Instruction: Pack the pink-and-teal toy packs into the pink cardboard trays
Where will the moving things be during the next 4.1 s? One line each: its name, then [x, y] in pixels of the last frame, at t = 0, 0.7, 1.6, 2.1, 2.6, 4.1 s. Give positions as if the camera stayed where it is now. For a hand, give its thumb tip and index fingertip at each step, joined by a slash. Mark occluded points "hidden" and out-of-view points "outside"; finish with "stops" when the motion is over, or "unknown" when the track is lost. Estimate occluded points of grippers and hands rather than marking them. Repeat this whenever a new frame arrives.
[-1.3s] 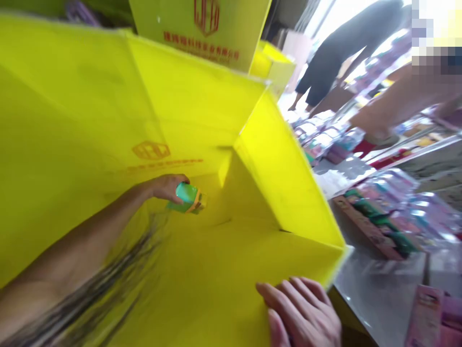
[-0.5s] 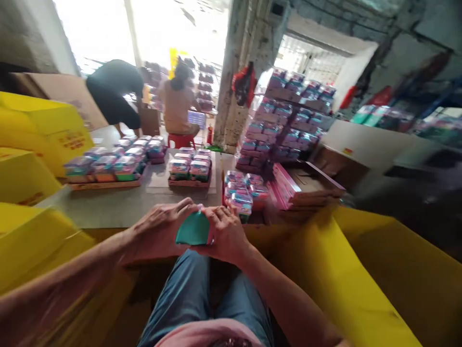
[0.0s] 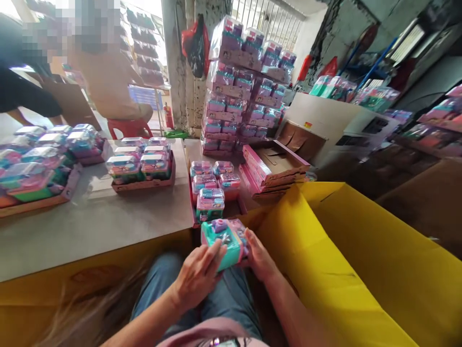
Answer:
pink-and-teal toy pack: [224, 241] [259, 198] [249, 192] [251, 190] [257, 195] [221, 199]
left hand: [220, 267]/[228, 250] [194, 216]/[193, 217] [178, 217]/[180, 214] [175, 214]/[178, 206] [213, 199]/[216, 193] [205, 201]/[213, 180]
right hand: [246, 232]/[234, 229] [258, 205]/[264, 190] [208, 209]/[203, 202] [247, 194]/[256, 188] [256, 202]/[274, 188] [215, 201]/[214, 182]

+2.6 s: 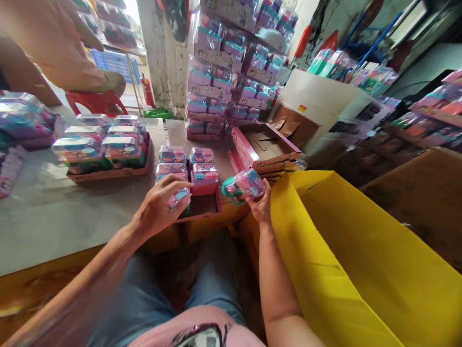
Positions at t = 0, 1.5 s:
pink-and-teal toy pack: [244, 186] [203, 192]
left hand: [188, 195]/[194, 187] [184, 195]/[193, 170]
right hand: [243, 193]/[262, 178] [195, 194]/[195, 172]

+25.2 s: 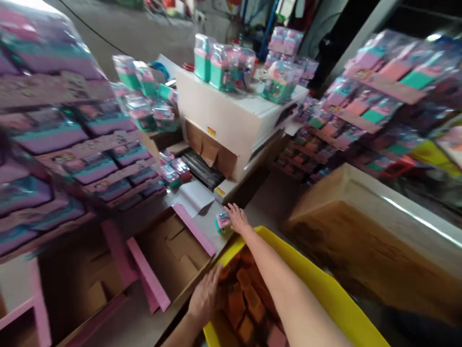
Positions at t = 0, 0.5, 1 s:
pink-and-teal toy pack: [223, 221] [252, 192] [273, 201]
left hand: [214, 288]/[221, 265] [207, 288]/[217, 262] [200, 286]/[215, 260]
right hand: [232, 223]/[224, 208] [253, 198]/[260, 190] [271, 209]/[280, 201]

